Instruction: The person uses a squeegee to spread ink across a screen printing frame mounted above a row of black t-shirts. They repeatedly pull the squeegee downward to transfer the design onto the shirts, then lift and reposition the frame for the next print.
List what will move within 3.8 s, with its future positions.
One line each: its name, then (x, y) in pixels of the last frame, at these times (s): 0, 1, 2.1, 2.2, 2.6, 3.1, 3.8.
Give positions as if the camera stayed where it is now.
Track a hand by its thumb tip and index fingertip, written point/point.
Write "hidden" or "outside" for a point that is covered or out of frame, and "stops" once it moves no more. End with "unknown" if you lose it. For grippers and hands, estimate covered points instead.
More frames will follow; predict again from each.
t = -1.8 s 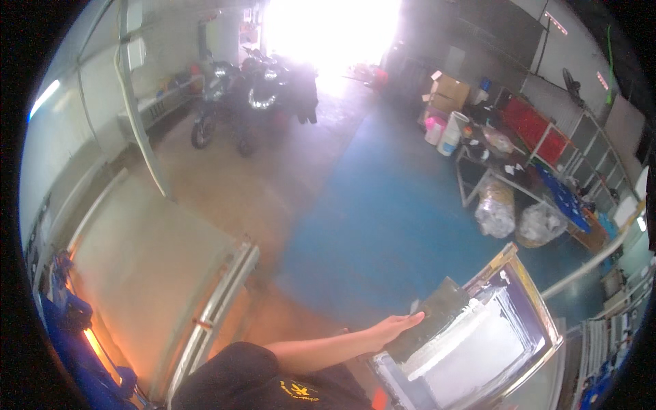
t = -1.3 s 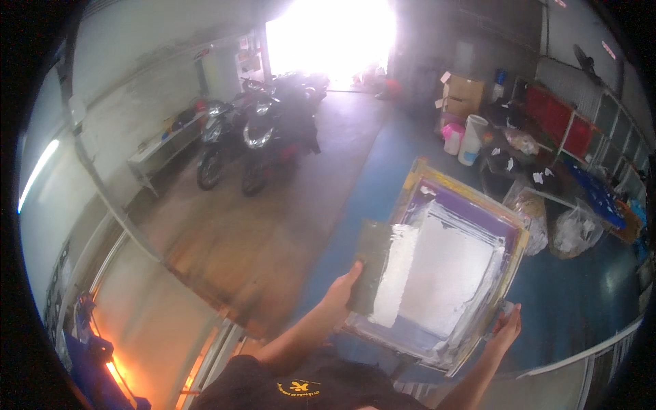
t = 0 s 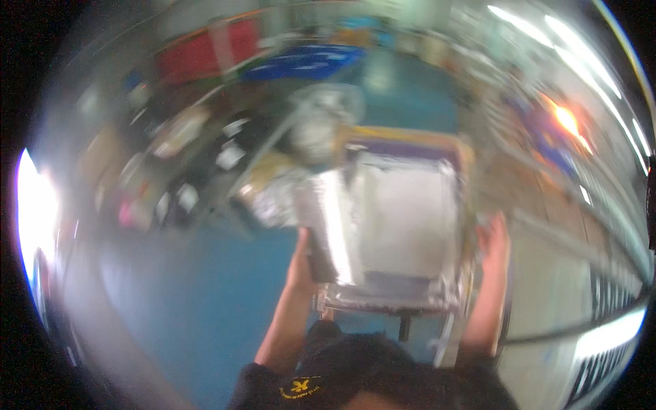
ink-covered screen printing frame: (398, 220) (453, 231) (507, 277) (515, 275) (513, 313) (481, 354) (511, 348)
dark squeegee with white ink: (326, 228) (403, 187) (508, 226) (515, 219) (526, 270) (527, 330) (549, 314)
left hand: (301, 231)/(322, 238) (390, 170)/(404, 184) (509, 202)/(502, 224) (517, 201)/(511, 223) (534, 249)/(520, 271) (543, 318)/(520, 331) (558, 306)/(540, 321)
right hand: (506, 223)/(496, 223) (530, 271)/(517, 273) (524, 363)/(506, 366) (532, 361)/(512, 363) (499, 406)/(483, 404) outside/(371, 408) (443, 409)/(433, 400)

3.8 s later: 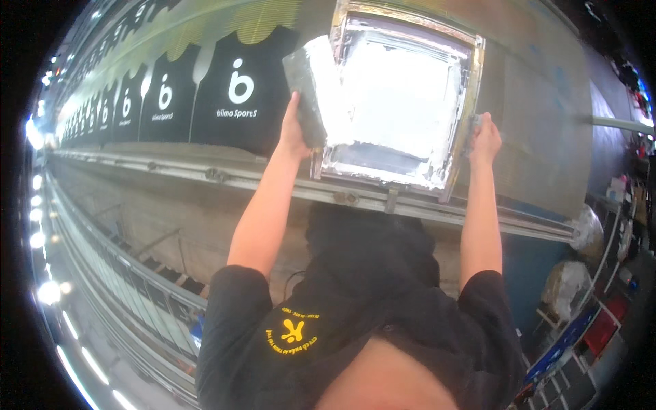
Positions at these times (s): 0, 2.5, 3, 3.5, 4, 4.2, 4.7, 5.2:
ink-covered screen printing frame: (398, 100) (353, 121) (353, 121) (389, 114) (364, 97) stops
dark squeegee with white ink: (313, 92) (247, 148) (355, 157) (310, 102) (320, 95) (352, 119) (382, 52) (382, 34)
left hand: (297, 93)/(324, 91) (254, 146)/(252, 126) (334, 148)/(320, 140) (316, 119)/(302, 116) (321, 116)/(308, 111) (343, 139)/(334, 129) (363, 56)/(366, 47) (372, 42)/(360, 32)

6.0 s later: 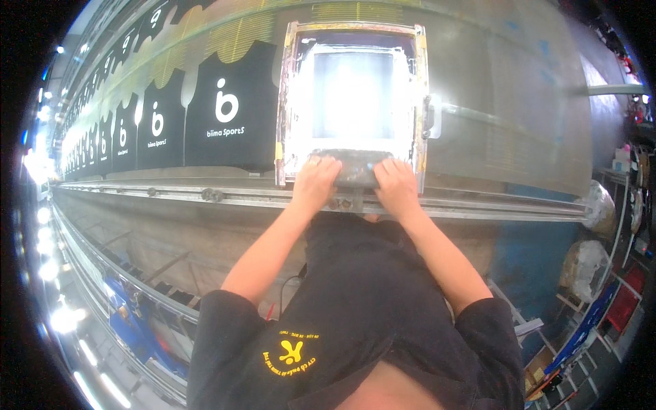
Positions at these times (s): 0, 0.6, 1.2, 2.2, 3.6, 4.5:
ink-covered screen printing frame: (354, 102) (354, 102) (354, 102) (354, 102) (293, 93) (239, 112)
dark squeegee with white ink: (354, 168) (366, 40) (357, 126) (359, 144) (290, 158) (235, 59)
left hand: (333, 180)/(336, 171) (359, 55)/(345, 45) (349, 131)/(334, 120) (352, 156)/(339, 143) (268, 166)/(274, 151) (226, 70)/(222, 62)
right hand: (378, 187)/(379, 175) (377, 52)/(396, 48) (373, 132)/(388, 119) (374, 148)/(391, 142) (380, 73)/(383, 74) (293, 94)/(305, 94)

